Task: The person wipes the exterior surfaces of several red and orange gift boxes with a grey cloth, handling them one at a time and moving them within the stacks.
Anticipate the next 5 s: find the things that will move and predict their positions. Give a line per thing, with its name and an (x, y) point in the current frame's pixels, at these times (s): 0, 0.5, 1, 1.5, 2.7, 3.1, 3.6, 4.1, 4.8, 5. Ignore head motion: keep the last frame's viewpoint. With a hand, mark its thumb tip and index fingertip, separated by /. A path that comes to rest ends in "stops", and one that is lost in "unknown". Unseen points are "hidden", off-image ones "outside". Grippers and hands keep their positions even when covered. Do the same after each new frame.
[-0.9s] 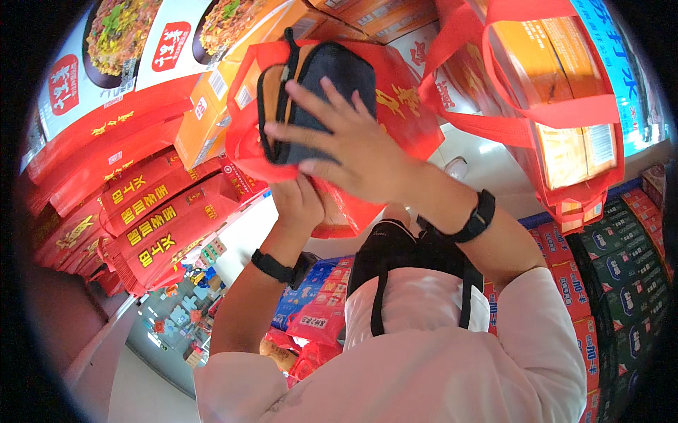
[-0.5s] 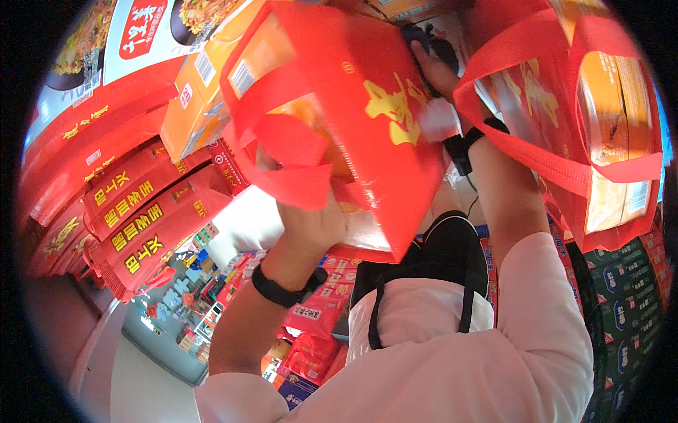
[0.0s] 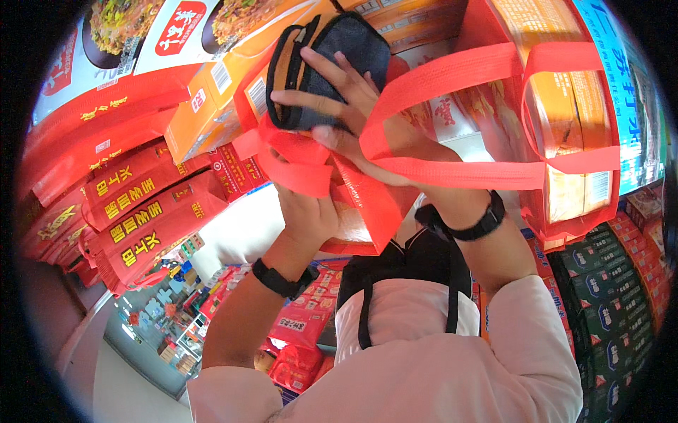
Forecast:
dark grey cloth: (331, 69) (405, 65) (438, 134) (463, 266) (291, 226) (321, 192) (375, 159) (389, 144) (335, 116) (368, 97)
red and orange gift box with handles: (334, 148) (327, 142) (335, 140) (360, 128) (325, 155) (353, 125) (364, 121) (366, 138) (365, 110) (370, 123)
left hand: (319, 177)/(309, 145) (305, 181)/(305, 156) (345, 154)/(334, 131) (377, 132)/(371, 113) (278, 222)/(296, 206) (317, 209)/(331, 174) (377, 181)/(381, 149) (397, 132)/(404, 124) (352, 144)/(342, 102) (372, 100)/(371, 83)
right hand: (320, 132)/(296, 82) (390, 73)/(392, 56) (433, 138)/(443, 126) (476, 267)/(469, 238) (346, 182)/(328, 136) (371, 154)/(355, 102) (373, 160)/(355, 107) (394, 173)/(378, 109) (387, 169)/(375, 110) (392, 175)/(372, 113)

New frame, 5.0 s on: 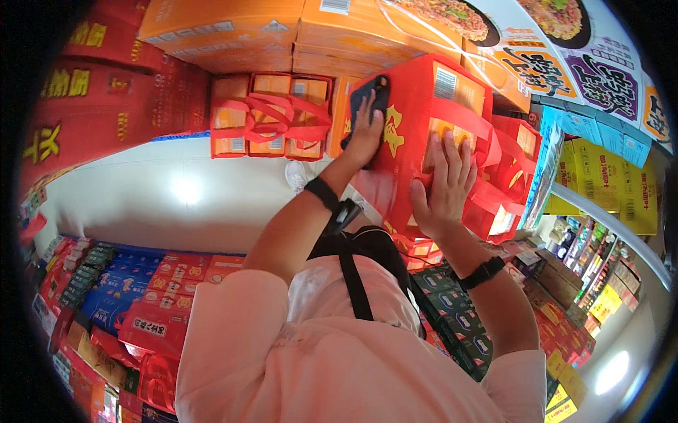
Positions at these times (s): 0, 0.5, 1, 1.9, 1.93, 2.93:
dark grey cloth: (368, 106) (360, 115) (405, 67) (351, 128) (358, 131) (265, 254)
red and orange gift box with handles: (424, 140) (417, 143) (430, 141) (428, 138) (429, 139) (442, 155)
left hand: (379, 112)/(372, 95) (367, 112)/(368, 103) (408, 104)/(418, 74) (350, 122)/(364, 130) (352, 126)/(369, 134) (238, 273)/(248, 243)
right hand: (414, 181)/(436, 137) (415, 184)/(439, 140) (411, 184)/(433, 138) (411, 185)/(433, 140) (412, 184)/(433, 139) (461, 131)/(463, 92)

